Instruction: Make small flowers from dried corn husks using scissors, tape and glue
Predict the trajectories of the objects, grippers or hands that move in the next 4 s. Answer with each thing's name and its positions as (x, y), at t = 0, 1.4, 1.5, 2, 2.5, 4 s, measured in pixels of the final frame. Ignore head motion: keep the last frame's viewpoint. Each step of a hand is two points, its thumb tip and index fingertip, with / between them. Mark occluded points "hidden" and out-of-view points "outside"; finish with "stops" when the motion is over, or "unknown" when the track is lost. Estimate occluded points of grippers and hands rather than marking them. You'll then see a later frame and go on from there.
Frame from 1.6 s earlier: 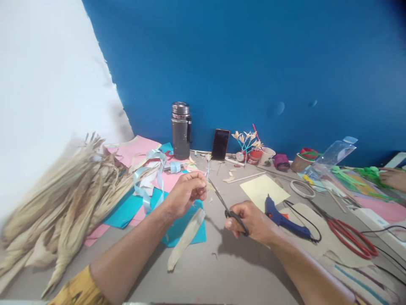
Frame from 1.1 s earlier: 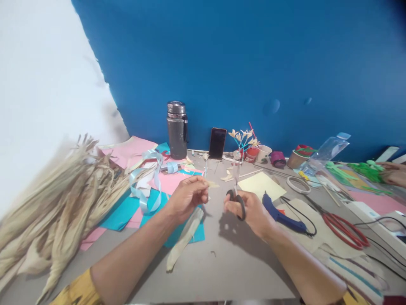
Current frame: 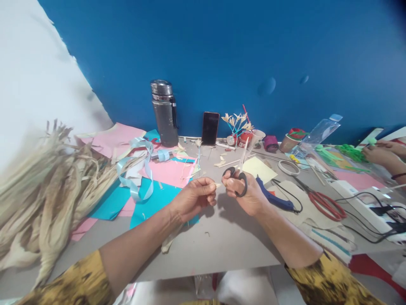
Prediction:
black-handled scissors: (240, 172) (219, 182) (215, 185) (213, 190) (213, 189) (232, 175)
small corn husk petal: (219, 186) (206, 168) (206, 168) (206, 171) (206, 170) (216, 192)
left hand: (218, 186)/(213, 191) (209, 175)/(202, 178) (209, 175)/(202, 178) (209, 176)/(204, 180) (209, 176)/(203, 179) (219, 192)/(213, 192)
right hand: (224, 183)/(226, 181) (215, 187)/(212, 201) (213, 190)/(211, 206) (207, 197)/(212, 212) (208, 198)/(213, 211) (218, 186)/(220, 186)

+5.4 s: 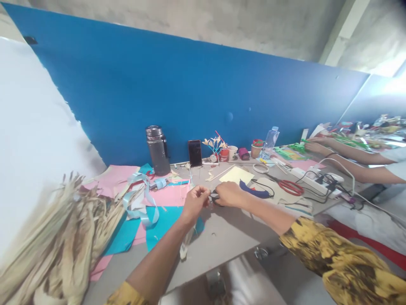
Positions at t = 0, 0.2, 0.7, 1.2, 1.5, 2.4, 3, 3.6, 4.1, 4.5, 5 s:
black-handled scissors: (214, 197) (216, 198) (217, 202) (217, 207) stops
small corn husk petal: (209, 197) (211, 197) (213, 199) (212, 194) (213, 194) (211, 197) (213, 197) (214, 195) (214, 191) (215, 189) (214, 193)
left hand: (212, 189)/(207, 194) (213, 198)/(213, 201) (216, 201)/(213, 205) (215, 195)/(211, 199) (216, 197)/(211, 202) (216, 195)/(210, 202) (217, 197)/(212, 203) (217, 197)/(213, 201) (215, 191)/(211, 198) (208, 187)/(209, 196) (216, 193)/(210, 200)
right hand: (216, 202)/(219, 197) (217, 203)/(220, 200) (219, 210)/(219, 201) (212, 195)/(213, 191) (214, 195)/(214, 193) (211, 198)/(214, 196) (214, 197)/(216, 194) (215, 195)/(217, 191) (217, 186)/(217, 188) (217, 186)/(220, 184) (215, 191)/(217, 190)

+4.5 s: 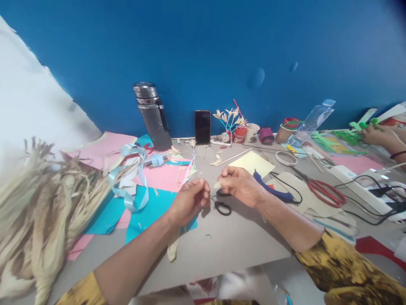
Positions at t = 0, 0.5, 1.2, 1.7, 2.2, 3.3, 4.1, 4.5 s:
small corn husk petal: (217, 185) (215, 191) (213, 187) (211, 179) (215, 191) (217, 193) (215, 185) (228, 167)
left hand: (208, 180)/(208, 191) (217, 192)/(209, 199) (210, 184)/(211, 191) (211, 183)/(205, 189) (220, 195)/(213, 199) (217, 195)/(213, 199) (216, 188)/(212, 191) (210, 192)/(203, 190)
right hand: (220, 183)/(226, 177) (216, 190)/(221, 186) (216, 185)/(220, 184) (217, 182)/(216, 179) (215, 193)/(219, 188) (220, 188)/(223, 188) (215, 186)/(217, 185) (229, 171)/(228, 168)

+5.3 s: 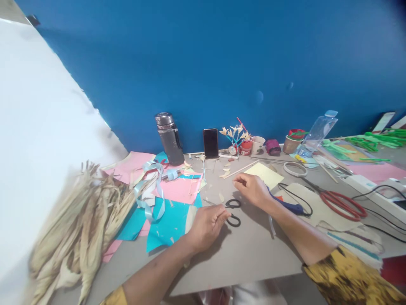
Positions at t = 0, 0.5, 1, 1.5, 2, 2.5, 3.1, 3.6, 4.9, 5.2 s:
small corn husk petal: hidden hidden hidden hidden (210, 185) (214, 192) (214, 187) (208, 186) (210, 186) (215, 188)
small corn husk petal: (225, 175) (225, 175) (225, 175) (222, 175) (217, 183) (222, 190) (219, 191) (221, 187) stops
left hand: (227, 211)/(226, 223) (222, 219)/(225, 230) (229, 214)/(227, 225) (227, 210)/(222, 225) (210, 188)/(211, 188) (216, 195)/(213, 197) (212, 190)/(213, 194) (211, 189)/(206, 191) (213, 190)/(208, 192) (217, 192)/(212, 194)
right hand: (236, 182)/(235, 184) (237, 181)/(235, 183) (242, 172)/(243, 180) (218, 173)/(221, 172) (215, 184)/(219, 184) (225, 190)/(225, 189) (218, 192)/(221, 192) (222, 189)/(222, 189) (217, 191)/(218, 193) (217, 192)/(220, 195)

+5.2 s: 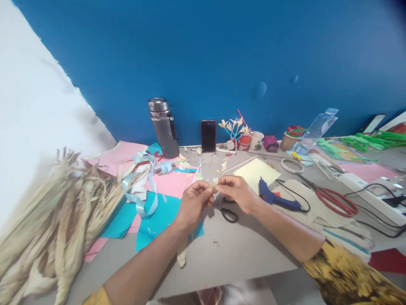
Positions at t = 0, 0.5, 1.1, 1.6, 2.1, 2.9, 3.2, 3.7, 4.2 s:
small corn husk petal: (214, 184) (211, 182) (209, 181) (209, 180) (212, 183) (212, 183) (214, 191) (208, 181) (206, 180)
small corn husk petal: (216, 182) (216, 182) (219, 181) (219, 186) (217, 189) (218, 197) (218, 199) (214, 191) (216, 189)
right hand: (215, 188)/(218, 192) (216, 186)/(221, 191) (218, 184)/(225, 188) (220, 189)/(225, 193) (216, 192)/(223, 194) (222, 202)/(224, 202) (225, 205)/(225, 206) (220, 200)/(219, 197) (223, 195)/(225, 197)

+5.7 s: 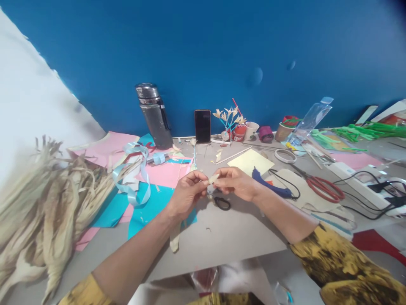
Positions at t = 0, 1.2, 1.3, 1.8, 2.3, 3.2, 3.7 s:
small corn husk petal: (210, 180) (210, 191) (210, 191) (209, 192) (210, 178) stops
small corn husk petal: (214, 178) (217, 184) (217, 184) (214, 186) (214, 177) stops
left hand: (211, 181)/(205, 181) (211, 186)/(205, 190) (210, 186)/(205, 190) (209, 187)/(205, 190) (216, 184)/(208, 186) stops
right hand: (215, 182)/(216, 182) (218, 187)/(221, 189) (218, 188)/(221, 189) (214, 193)/(214, 188) (213, 180)/(215, 172) (216, 180)/(214, 172) (216, 180)/(215, 171)

